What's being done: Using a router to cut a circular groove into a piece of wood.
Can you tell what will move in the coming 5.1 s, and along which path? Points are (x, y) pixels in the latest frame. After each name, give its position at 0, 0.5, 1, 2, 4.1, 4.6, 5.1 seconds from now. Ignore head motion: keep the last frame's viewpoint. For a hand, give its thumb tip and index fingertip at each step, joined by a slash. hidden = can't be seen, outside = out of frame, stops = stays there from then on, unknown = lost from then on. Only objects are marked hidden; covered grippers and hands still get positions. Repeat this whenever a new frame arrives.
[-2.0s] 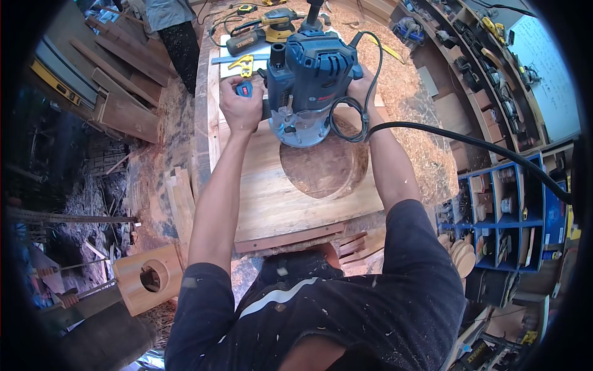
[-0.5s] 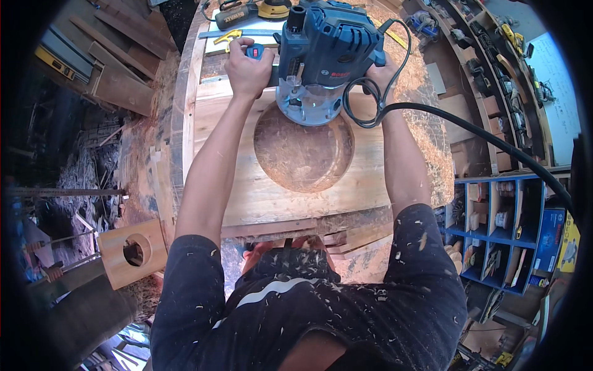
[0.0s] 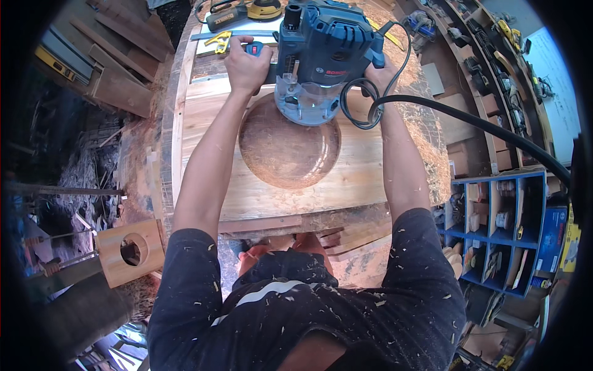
blue Bosch plunge router: (321, 58) (332, 61) (342, 66) (362, 89) (362, 137) (357, 149) (341, 156)
left hand: (268, 47)/(250, 40) (278, 47)/(260, 40) (288, 51)/(270, 43) (309, 64)/(290, 53) (316, 108)/(293, 89) (304, 114)/(288, 95) (287, 119)/(273, 100)
right hand: (364, 54)/(369, 55) (373, 59)/(376, 62) (382, 68)/(384, 70) (402, 92)/(404, 95) (405, 150)/(408, 146) (400, 163)/(400, 166) (387, 173)/(388, 175)

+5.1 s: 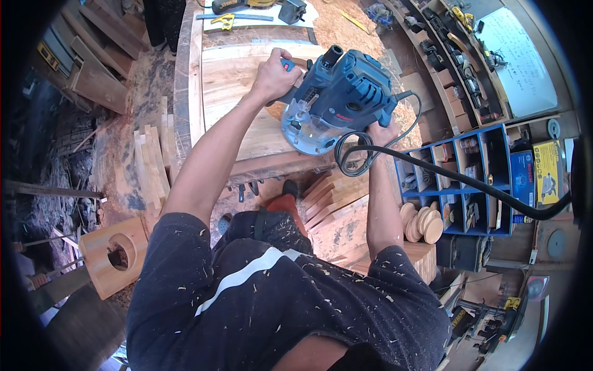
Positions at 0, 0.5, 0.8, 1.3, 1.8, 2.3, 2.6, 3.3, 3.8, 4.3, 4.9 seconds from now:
blue Bosch plunge router: (340, 97) (312, 95) (290, 81) (273, 57) (274, 60) (252, 57) (263, 50) (262, 50) (256, 57) (265, 52) (275, 50)
left hand: (301, 69)/(285, 58) (271, 66)/(259, 54) (248, 58)/(239, 48) (227, 43)/(217, 36) (230, 45)/(216, 42) (215, 34)/(206, 34) (221, 33)/(213, 33) (215, 32)/(215, 35) (222, 29)/(219, 29) (231, 29)/(229, 29) (241, 27)/(235, 32)
right hand: (374, 110)/(374, 113) (353, 103)/(356, 108) (337, 90)/(342, 92) (316, 58)/(322, 61) (320, 61)/(324, 62) (310, 58)/(319, 50) (320, 56)/(328, 50) (318, 60)/(326, 53) (323, 63)/(332, 55) (320, 61)/(332, 56) (317, 63)/(328, 62)

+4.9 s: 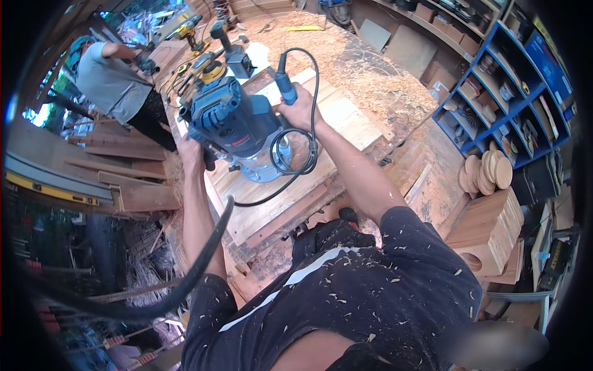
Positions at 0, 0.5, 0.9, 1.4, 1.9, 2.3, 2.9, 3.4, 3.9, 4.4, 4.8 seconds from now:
blue Bosch plunge router: (237, 123) (228, 120) (246, 112) (367, 48) (376, 50) (382, 45) stops
wooden panel with round hole: (283, 156) (283, 156) (283, 156) (283, 156) (283, 156) (271, 150) (295, 162) (324, 229) (438, 224) (427, 213) (411, 214)
left hand: (200, 124)/(202, 127) (190, 124)/(193, 126) (200, 107)/(200, 99) (330, 34)/(328, 36) (329, 86)/(310, 84) (316, 188)/(293, 169) (172, 190)/(176, 177) (252, 313)/(249, 278) (469, 290)/(460, 250) (345, 303)/(338, 289) (307, 335)/(293, 334)
right hand: (275, 108)/(286, 99) (275, 99)/(282, 88) (309, 83)/(313, 68) (406, 51)/(412, 47) (407, 57)/(412, 54) (417, 104)/(422, 103) (337, 189)/(333, 175) (386, 289)/(388, 258) (461, 259)/(442, 233) (433, 210)/(420, 206) (370, 239)/(370, 235)

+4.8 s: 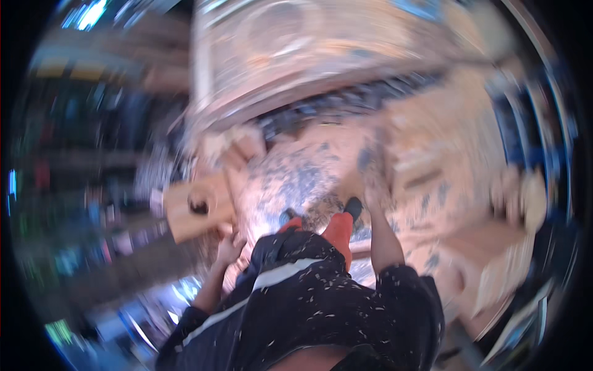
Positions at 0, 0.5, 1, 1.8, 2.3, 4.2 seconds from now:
wooden panel with round hole: (413, 160) (387, 137) stops
wooden panel with round hole: (198, 205) (198, 205) (191, 217) (201, 220) (112, 228) (280, 44)
left hand: (239, 247)/(230, 240) (197, 243)/(194, 245) (179, 229)/(170, 232) (193, 226)/(191, 228) (103, 267)/(103, 265) (224, 106)/(213, 95)
right hand: (352, 175)/(356, 172) (367, 210)/(368, 209) (328, 224)/(340, 218) (270, 214)/(281, 204) (206, 201)/(217, 193) unknown

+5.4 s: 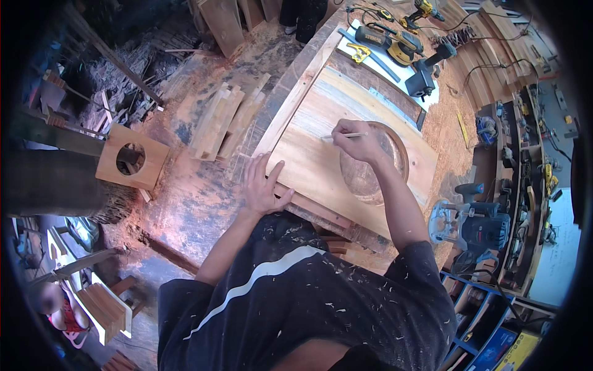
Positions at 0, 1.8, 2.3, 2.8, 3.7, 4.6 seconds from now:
wooden panel with round hole: (350, 156) (350, 156) (350, 156) (355, 157) (389, 143) (355, 163)
pencil: (345, 136) outside hidden hidden hidden hidden
left hand: (292, 188)/(283, 162) (284, 191)/(287, 168) (283, 191)/(283, 167) (350, 225)/(362, 199) (470, 119)/(450, 97) (292, 135)/(283, 131)

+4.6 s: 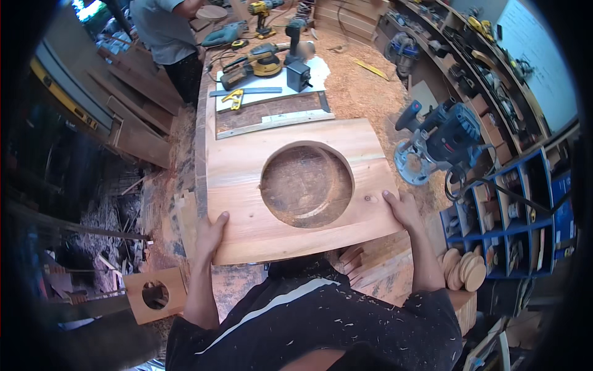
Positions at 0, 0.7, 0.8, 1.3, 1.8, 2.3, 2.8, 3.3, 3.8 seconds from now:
left hand: (225, 213)/(222, 213) (256, 255)/(233, 227) (258, 255)/(236, 226) (253, 256)/(227, 225) (250, 251)/(230, 222) (261, 195)/(238, 172) (266, 177)/(252, 163) (430, 116)/(417, 118) (418, 114)/(397, 106)
right hand: (388, 194)/(389, 194) (360, 215)/(364, 203) (362, 210)/(365, 198) (372, 205)/(382, 192) (373, 196)/(386, 189) (354, 179)/(374, 163) (407, 200)/(407, 196) (464, 165)/(465, 164) (468, 148)/(468, 140)

